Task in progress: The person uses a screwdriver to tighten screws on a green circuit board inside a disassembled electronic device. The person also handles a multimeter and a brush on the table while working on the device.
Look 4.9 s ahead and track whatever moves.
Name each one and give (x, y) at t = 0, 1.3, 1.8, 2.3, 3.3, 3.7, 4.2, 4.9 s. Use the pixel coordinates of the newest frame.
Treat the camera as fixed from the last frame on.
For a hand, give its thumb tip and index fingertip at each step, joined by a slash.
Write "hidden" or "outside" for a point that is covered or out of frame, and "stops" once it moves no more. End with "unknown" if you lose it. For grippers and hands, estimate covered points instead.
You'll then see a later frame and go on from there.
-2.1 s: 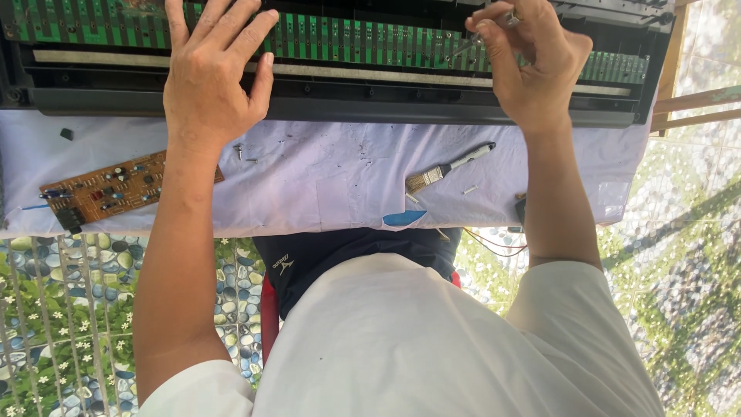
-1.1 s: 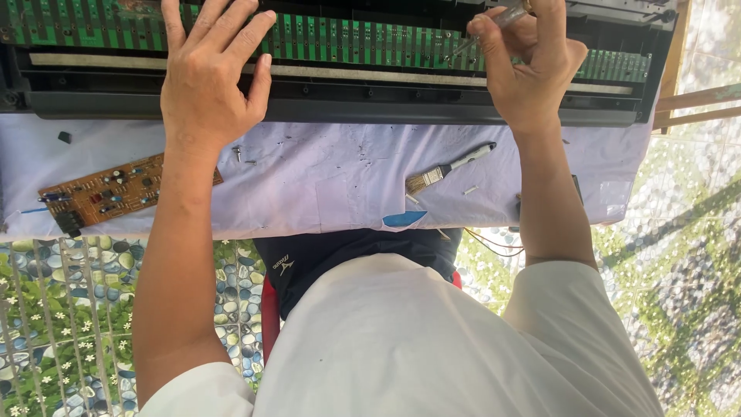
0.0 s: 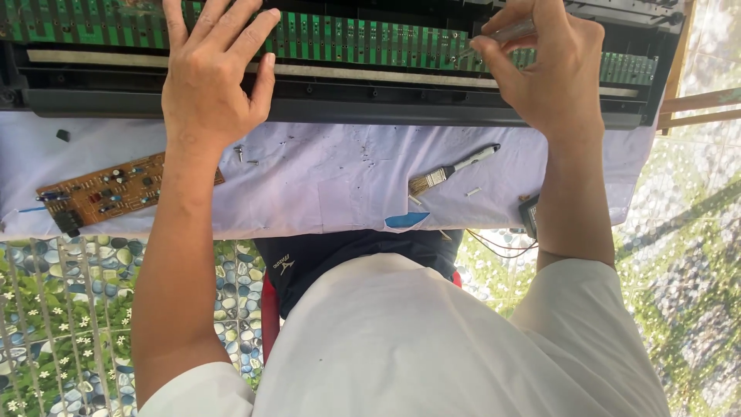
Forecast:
clear-handled tester screwdriver: (496, 39) (493, 46) (495, 49) (496, 53) (493, 50) (496, 45) (497, 55) (479, 49)
right hand: (472, 34)/(505, 12) (492, 40)/(510, 41) (485, 54)/(508, 42) (483, 64)/(505, 38) (484, 55)/(515, 48) (485, 35)/(485, 32) (492, 55)/(508, 52) (533, 14)/outside

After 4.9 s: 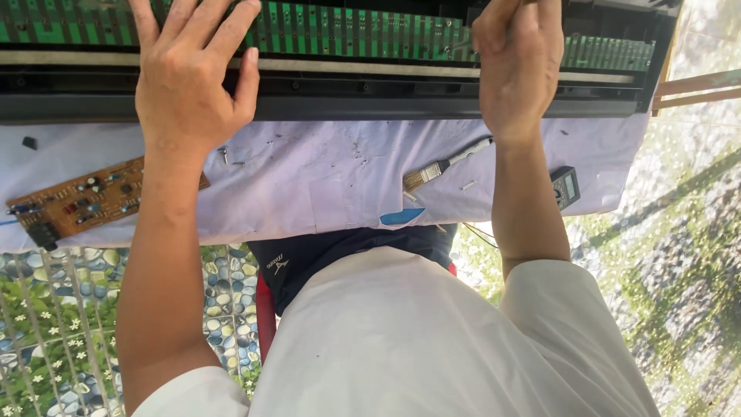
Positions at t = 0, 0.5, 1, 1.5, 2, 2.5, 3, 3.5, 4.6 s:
clear-handled tester screwdriver: (475, 44) (491, 34) (490, 44) (480, 48) (462, 51) (470, 49) (455, 50) hidden hidden
right hand: (532, 7)/outside (487, 15)/(495, 23) (481, 39)/(507, 37) (483, 36)/(518, 46) (498, 30)/(501, 57) (483, 64)/(489, 30) (494, 35)/(496, 50) (509, 39)/(493, 53) (499, 42)/(500, 59)

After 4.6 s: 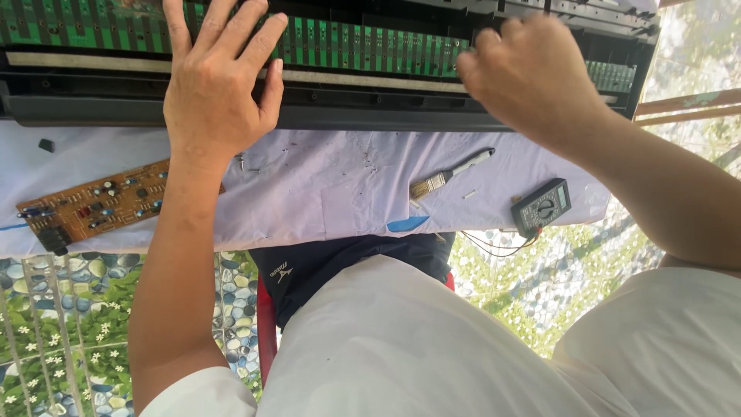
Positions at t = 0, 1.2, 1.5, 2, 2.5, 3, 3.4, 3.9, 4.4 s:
clear-handled tester screwdriver: hidden (477, 64) hidden hidden hidden hidden (477, 62) (476, 60) (503, 59)
right hand: (509, 61)/(512, 77) (493, 59)/(504, 51) (521, 43)/(510, 81) (514, 55)/(507, 86) (507, 41)/(504, 68) (512, 53)/(501, 66) (480, 57)/(494, 49) (485, 54)/(501, 43) (498, 66)/(505, 46)

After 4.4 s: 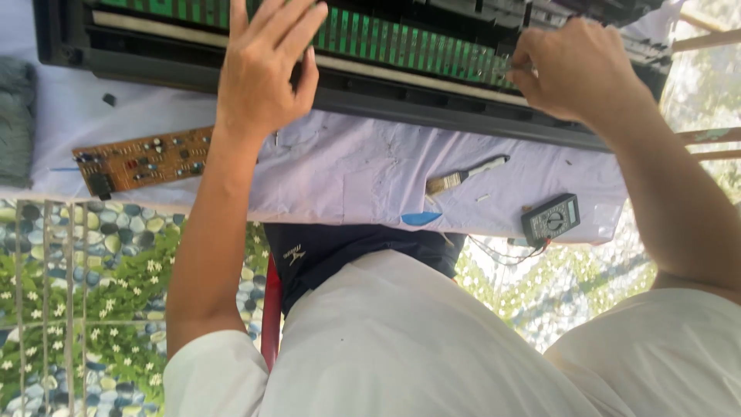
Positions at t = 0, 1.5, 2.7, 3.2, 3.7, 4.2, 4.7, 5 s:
clear-handled tester screwdriver: (516, 72) (388, 153) stops
left hand: (311, 45)/(326, 8) (225, 195)/(234, 182) unknown
right hand: (511, 76)/(519, 60) (309, 152)/(304, 144) (345, 46)/(335, 48) (329, 43)/(321, 44) (325, 40)/(321, 43) (318, 43)/(334, 45) (318, 38)/(331, 45) (317, 33)/(333, 45)

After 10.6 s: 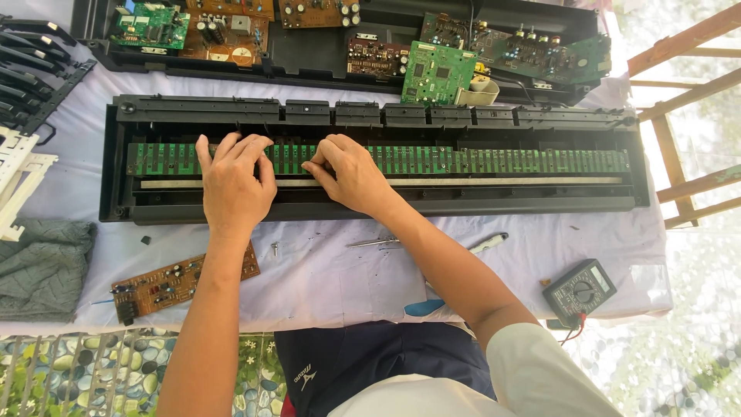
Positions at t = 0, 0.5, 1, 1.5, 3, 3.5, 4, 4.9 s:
clear-handled tester screwdriver: (381, 241) (381, 241) (386, 242) (371, 189) (311, 151) (309, 154) (305, 153) (305, 145)
right hand: (308, 165)/(318, 167) (404, 205)/(406, 193) (407, 244)/(414, 235) (402, 201)/(402, 194) (320, 136)/(315, 124) (327, 136)/(310, 124) (314, 140)/(304, 136) (292, 150)/(308, 134)

